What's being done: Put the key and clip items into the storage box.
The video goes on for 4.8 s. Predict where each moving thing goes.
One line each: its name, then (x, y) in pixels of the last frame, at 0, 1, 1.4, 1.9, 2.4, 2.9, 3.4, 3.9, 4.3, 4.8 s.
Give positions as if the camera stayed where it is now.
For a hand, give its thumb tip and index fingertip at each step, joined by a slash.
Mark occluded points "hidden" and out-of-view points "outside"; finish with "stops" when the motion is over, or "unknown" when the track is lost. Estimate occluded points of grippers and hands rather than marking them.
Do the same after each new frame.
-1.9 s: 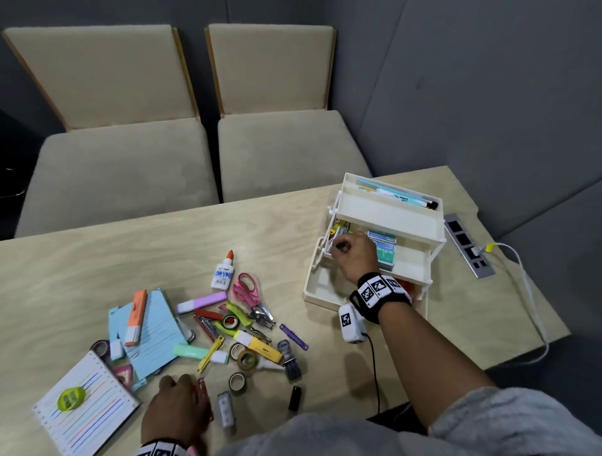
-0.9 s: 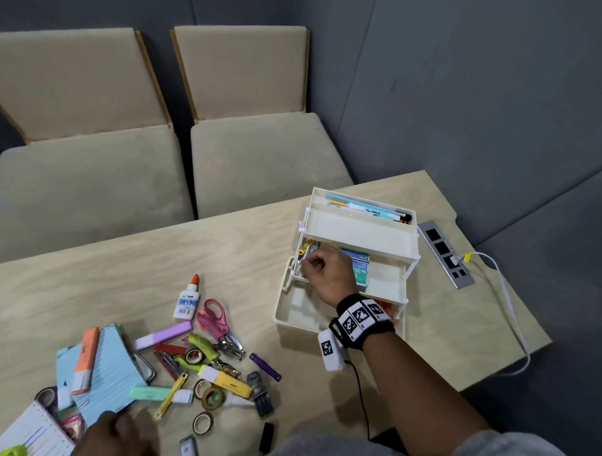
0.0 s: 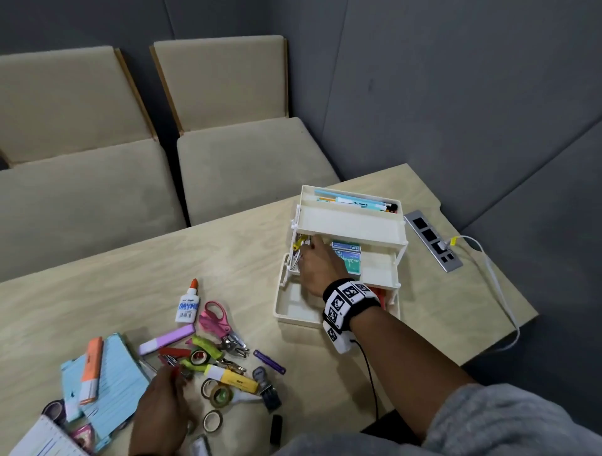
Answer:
purple utility knife: (269, 361) (255, 319) (214, 391) (202, 401) (244, 365) (296, 285) (296, 264) (296, 247) stops
yellow utility knife: hidden hidden (207, 409) (231, 387) (252, 367) (322, 282) (304, 243) (304, 253) (303, 257) (300, 261)
left hand: (181, 386)/(183, 381) (253, 335)/(252, 342) (211, 392)/(225, 395) (192, 442)/(216, 400) (250, 381)/(243, 311) (280, 324)/(278, 282) (287, 291)/(292, 274) (295, 270)/(295, 254) (301, 268)/(295, 264) (295, 265)/(300, 262)
right hand: (301, 262)/(304, 256) (303, 324)/(300, 319) (216, 368)/(204, 354) (202, 412)/(185, 394) (245, 374)/(236, 370) (314, 284)/(312, 280) (304, 264)/(305, 262) (306, 265)/(308, 256) (315, 267)/(307, 259) (308, 262)/(298, 245)

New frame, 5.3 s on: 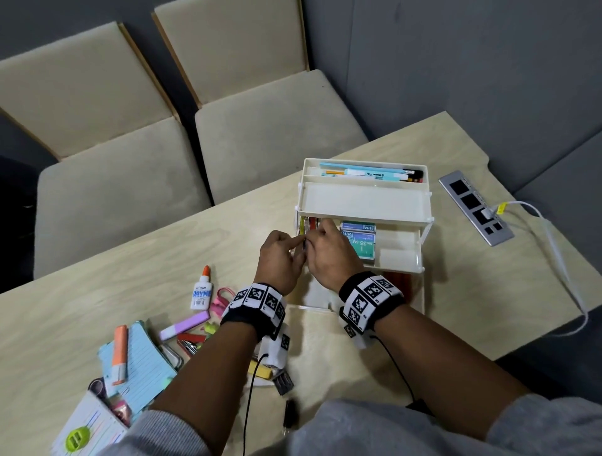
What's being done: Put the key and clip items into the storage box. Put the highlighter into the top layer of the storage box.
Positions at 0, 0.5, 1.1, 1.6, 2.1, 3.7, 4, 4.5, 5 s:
white correction pen: hidden hidden outside (151, 449) outside hidden hidden hidden hidden
left hand: (301, 251)/(306, 238) (215, 319)/(222, 313) outside/(158, 436) outside/(165, 440) outside unknown
right hand: (312, 245)/(311, 246) (299, 254)/(299, 249) (228, 408)/(232, 395) outside/(169, 449) outside unknown

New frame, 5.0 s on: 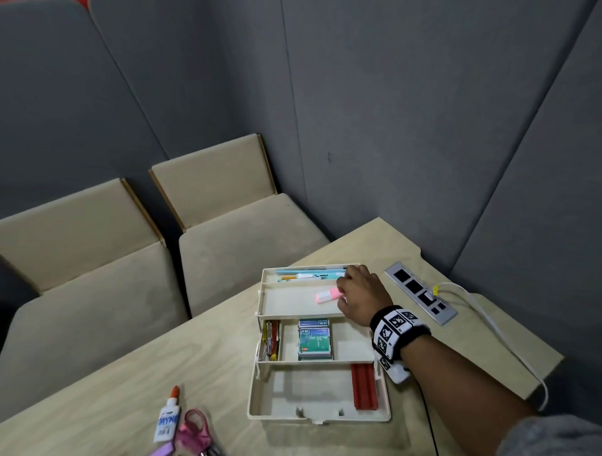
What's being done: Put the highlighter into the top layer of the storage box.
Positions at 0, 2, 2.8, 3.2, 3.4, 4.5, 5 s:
yellow highlighter: outside outside outside outside (235, 447) (329, 308) (322, 318)

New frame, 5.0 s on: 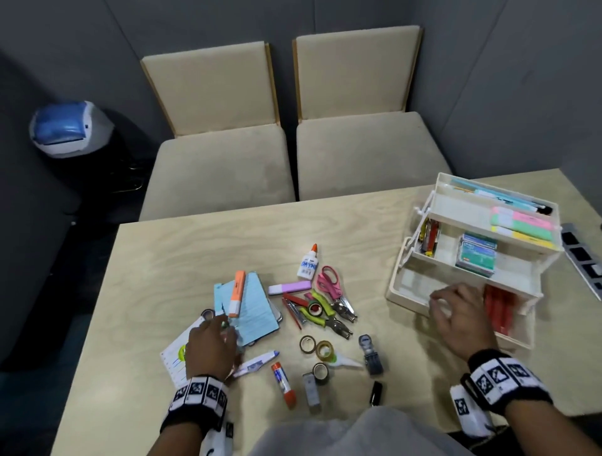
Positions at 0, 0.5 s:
orange highlighter: (236, 293) (255, 287)
left hand: (230, 332)/(228, 326) (250, 307)/(246, 307)
right hand: (435, 303)/(432, 302) (392, 330)/(390, 331)

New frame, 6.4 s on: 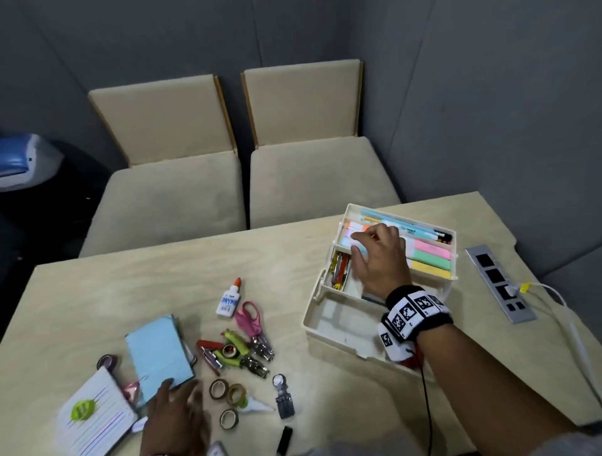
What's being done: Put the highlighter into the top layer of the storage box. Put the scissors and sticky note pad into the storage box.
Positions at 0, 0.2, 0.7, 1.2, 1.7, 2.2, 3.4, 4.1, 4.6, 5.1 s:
green-handled hole punch: (240, 354) (240, 354) (237, 355) (232, 356) (236, 361) (318, 337) (321, 314) stops
pink-handled hole punch: (255, 335) (255, 335) (255, 335) (255, 335) (255, 335) (255, 335) (255, 335) (241, 339) (243, 341) (269, 339)

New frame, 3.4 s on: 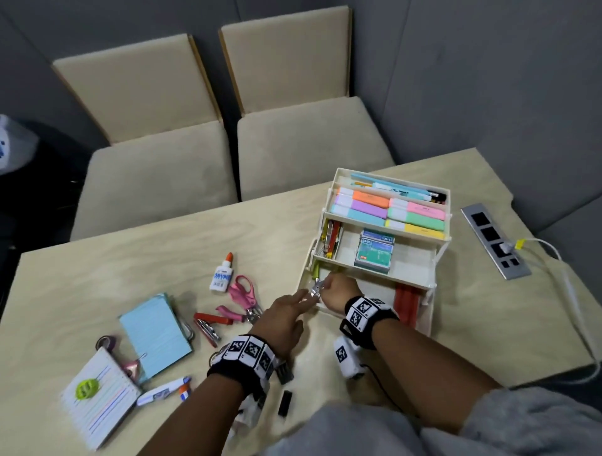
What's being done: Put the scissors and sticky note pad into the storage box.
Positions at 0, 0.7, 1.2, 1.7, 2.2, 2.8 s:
pink-handled hole punch: (243, 308) (237, 310) (239, 312) (263, 310) (335, 296) (322, 273)
blue lined sticky note pad: (156, 335) (156, 335) (164, 338) (163, 338) (227, 314) (247, 331)
left hand: (294, 322)/(317, 295) (205, 335)/(211, 314) (156, 333)/(142, 287) (150, 319)/(149, 314) (203, 313)/(207, 295) (228, 337)/(229, 314)
right hand: (319, 289)/(322, 293) (247, 322)/(252, 314) (244, 331)/(250, 321) (270, 325)/(278, 327) (348, 314)/(343, 313) (323, 286)/(314, 290)

